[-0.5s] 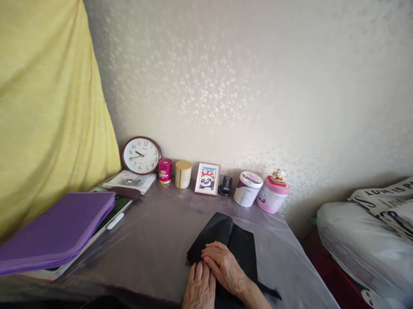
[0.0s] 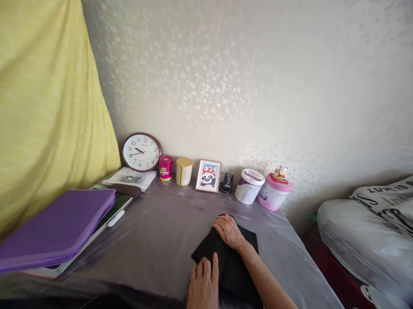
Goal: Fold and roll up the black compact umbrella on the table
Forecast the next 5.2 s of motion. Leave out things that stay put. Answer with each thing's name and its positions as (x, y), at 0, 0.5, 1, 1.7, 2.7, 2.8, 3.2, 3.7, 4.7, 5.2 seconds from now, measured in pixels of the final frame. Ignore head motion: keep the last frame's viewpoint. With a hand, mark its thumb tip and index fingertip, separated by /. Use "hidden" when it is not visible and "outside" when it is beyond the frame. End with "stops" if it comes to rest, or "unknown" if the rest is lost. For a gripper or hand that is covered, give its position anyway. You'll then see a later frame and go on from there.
left hand: (207, 279)/(214, 255) (207, 287)/(214, 255) (205, 286)/(214, 255) (207, 288)/(212, 254) (222, 281)/(228, 268) (219, 281)/(223, 272) (217, 278)/(221, 261) (211, 279)/(220, 256) (211, 286)/(216, 255) (200, 291)/(212, 254)
right hand: (215, 224)/(211, 228) (253, 221)/(250, 219) (251, 254)/(251, 252) (226, 221)/(224, 219) (209, 229)/(207, 226) (209, 232)/(206, 228) (209, 240)/(203, 239) (216, 234)/(211, 231) (254, 245)/(251, 247) (250, 242)/(248, 244)

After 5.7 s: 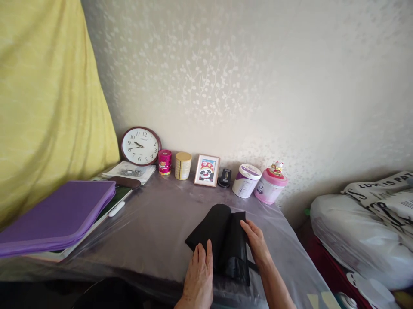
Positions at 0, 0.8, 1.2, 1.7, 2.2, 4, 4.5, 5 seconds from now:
black compact umbrella: (220, 240) (217, 239) (217, 239) (216, 240) (217, 239) (251, 255) (230, 240) (232, 247)
left hand: (200, 276)/(209, 243) (203, 271)/(204, 247) (207, 271)/(216, 242) (198, 269)/(212, 242) (198, 268)/(212, 242) (221, 284)/(214, 230) (208, 272)/(204, 231) (204, 271)/(209, 235)
right hand: (242, 221)/(237, 219) (211, 213)/(213, 209) (208, 219)/(204, 216) (216, 213)/(211, 210) (213, 220)/(207, 220) unknown

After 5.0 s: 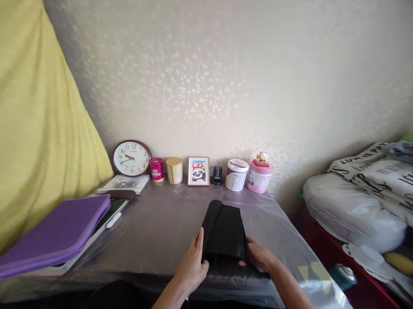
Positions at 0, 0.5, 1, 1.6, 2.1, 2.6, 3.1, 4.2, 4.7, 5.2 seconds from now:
black compact umbrella: (224, 235) (225, 233) (224, 233) (222, 233) (218, 233) (216, 232) (217, 236) (219, 233) (216, 232) (216, 232)
left hand: (200, 260)/(202, 227) (201, 264)/(206, 229) (201, 264)/(205, 229) (202, 265)/(203, 233) (199, 254)/(199, 238) (198, 262)/(207, 233) (197, 270)/(208, 234) (194, 268)/(206, 234) (198, 272)/(205, 235) (197, 264)/(201, 234)
right hand: (238, 243)/(235, 241) (244, 221)/(243, 226) (240, 220)/(241, 229) (214, 202)/(213, 202) (206, 206)/(206, 205) (201, 220)/(197, 222) (208, 205)/(205, 209) (236, 225)/(236, 226) (216, 205)/(215, 207) (205, 208)/(206, 206)

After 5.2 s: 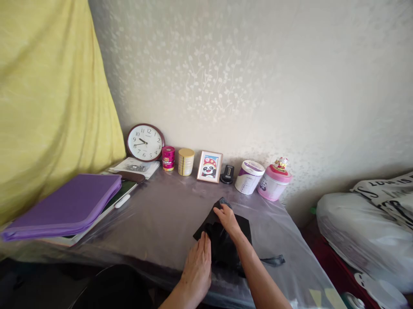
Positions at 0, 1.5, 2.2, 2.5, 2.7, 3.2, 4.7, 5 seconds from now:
left hand: (201, 264)/(208, 233) (200, 259)/(204, 237) (202, 258)/(205, 236) (203, 256)/(204, 236) (203, 257)/(204, 236) (201, 257)/(204, 237) (212, 246)/(217, 233) (208, 249)/(215, 234)
right hand: (214, 208)/(215, 205) (215, 205)/(211, 210) (252, 228)/(250, 228) (244, 231)/(243, 238) (243, 225)/(239, 231) (221, 205)/(219, 210) (212, 223)/(205, 221) (215, 214)/(209, 212)

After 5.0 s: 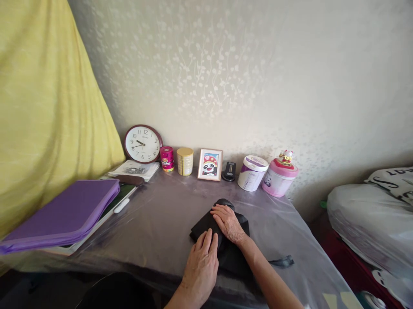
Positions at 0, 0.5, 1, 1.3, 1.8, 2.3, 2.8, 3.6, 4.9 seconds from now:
left hand: (209, 254)/(217, 236) (212, 254)/(213, 234) (211, 255)/(212, 231) (210, 262)/(211, 232) (203, 263)/(211, 231) (204, 258)/(206, 228) (203, 256)/(202, 228) (203, 258)/(202, 229) (211, 253)/(217, 233)
right hand: (216, 215)/(210, 213) (225, 200)/(221, 197) (221, 205)/(216, 203) (218, 220)/(212, 216) (243, 214)/(239, 210) (249, 225)/(245, 227) (239, 219)/(241, 228) (223, 204)/(221, 202) (204, 209)/(199, 211)

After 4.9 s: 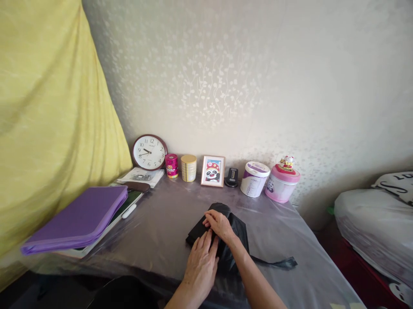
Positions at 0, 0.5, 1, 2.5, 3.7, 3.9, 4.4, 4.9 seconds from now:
left hand: (214, 257)/(220, 238) (209, 260)/(211, 237) (208, 258)/(207, 236) (204, 269)/(206, 235) (202, 267)/(202, 238) (202, 267)/(207, 236) (201, 268)/(203, 240) (202, 268)/(202, 240)
right hand: (207, 214)/(203, 216) (207, 223)/(202, 225) (219, 203)/(217, 202) (235, 222)/(234, 224) (205, 215)/(206, 209) (204, 218)/(201, 215) (209, 224)/(205, 219) (222, 203)/(219, 202)

